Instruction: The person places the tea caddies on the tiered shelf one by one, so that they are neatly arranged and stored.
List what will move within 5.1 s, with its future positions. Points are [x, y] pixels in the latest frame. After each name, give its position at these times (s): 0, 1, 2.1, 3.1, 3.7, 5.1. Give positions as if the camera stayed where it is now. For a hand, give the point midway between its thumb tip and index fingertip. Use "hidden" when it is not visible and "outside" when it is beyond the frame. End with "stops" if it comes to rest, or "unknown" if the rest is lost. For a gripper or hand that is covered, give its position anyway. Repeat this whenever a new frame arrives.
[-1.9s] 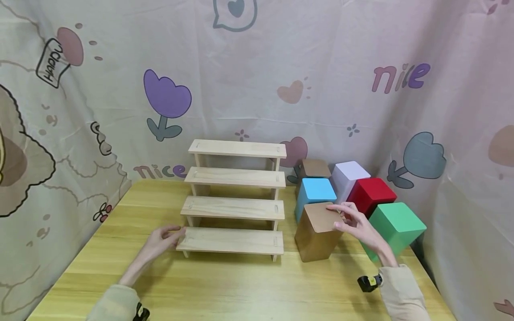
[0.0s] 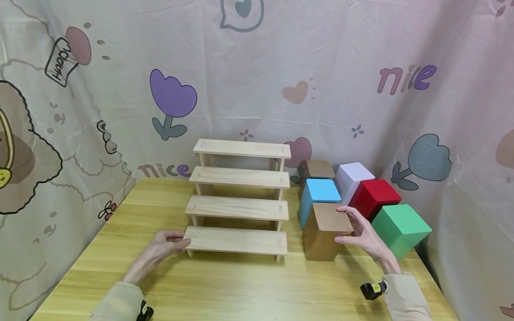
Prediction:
brown rectangular tea caddy: [326, 232] [334, 211] [310, 164] [265, 129] [243, 122] [227, 121]
right hand: [335, 225] [344, 198] [317, 144] [271, 108] [246, 102] [227, 104]

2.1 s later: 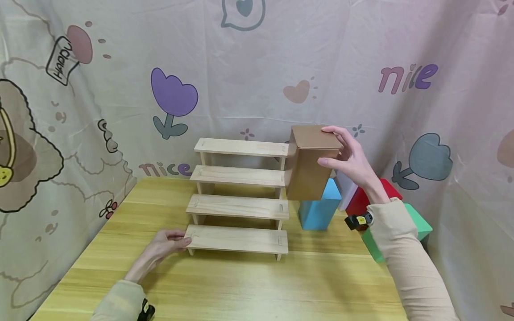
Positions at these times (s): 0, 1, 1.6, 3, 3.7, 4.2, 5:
brown rectangular tea caddy: [312, 163] [266, 128] [244, 121] [228, 120] stops
right hand: [318, 143] [272, 107] [248, 101] [228, 103] [228, 102] [237, 102] [300, 158]

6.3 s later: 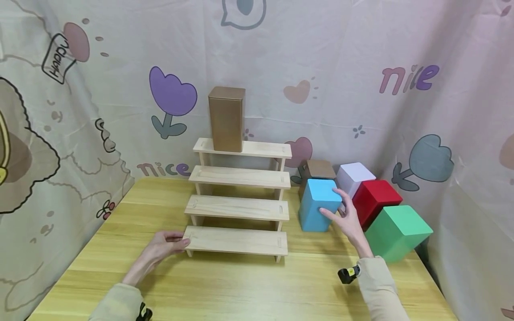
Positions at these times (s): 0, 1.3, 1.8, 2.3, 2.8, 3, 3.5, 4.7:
light blue rectangular tea caddy: [320, 205] [322, 208] [322, 206] [327, 198] [330, 182] [330, 176] [326, 160] [301, 132]
right hand: [327, 200] [328, 205] [328, 202] [333, 193] [336, 176] [337, 168] [332, 150] [303, 116]

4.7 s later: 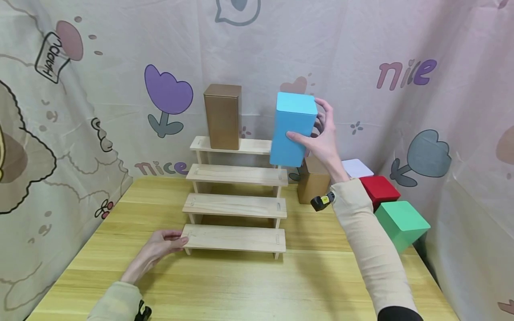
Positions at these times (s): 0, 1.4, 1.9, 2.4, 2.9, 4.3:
light blue rectangular tea caddy: [292, 129] [271, 120] [266, 118] stops
right hand: [299, 113] [275, 102] [270, 101] [269, 102] [269, 102] [317, 148]

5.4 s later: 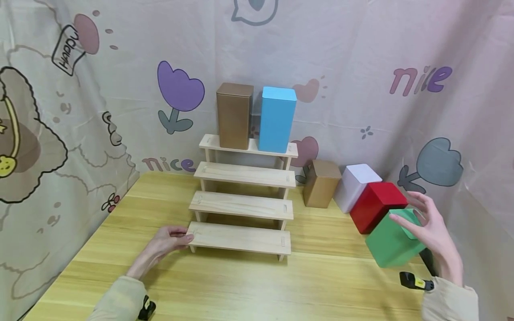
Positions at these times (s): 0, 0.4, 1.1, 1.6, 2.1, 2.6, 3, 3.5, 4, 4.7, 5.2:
green rectangular tea caddy: [395, 239] [395, 239] [395, 239] [395, 239] [398, 240] [398, 240] [398, 240] [399, 237] [397, 232] [390, 221] [385, 211]
right hand: [401, 203] [410, 211] [411, 220] [412, 224] [410, 227] [406, 228] [407, 228] [409, 227] [410, 222] [403, 209] [398, 198]

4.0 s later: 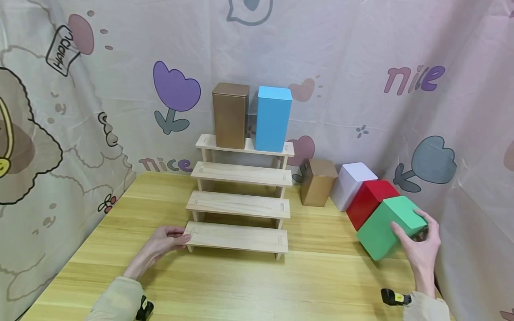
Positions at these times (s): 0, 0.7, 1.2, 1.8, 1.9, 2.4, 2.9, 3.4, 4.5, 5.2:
green rectangular tea caddy: [390, 228] [382, 217] [376, 206] [366, 190] [363, 188] [349, 176] [332, 167] [309, 161] [262, 154] [237, 152]
right hand: [405, 219] [397, 207] [393, 195] [381, 177] [378, 173] [363, 160] [343, 149] [317, 142] [264, 135] [237, 133]

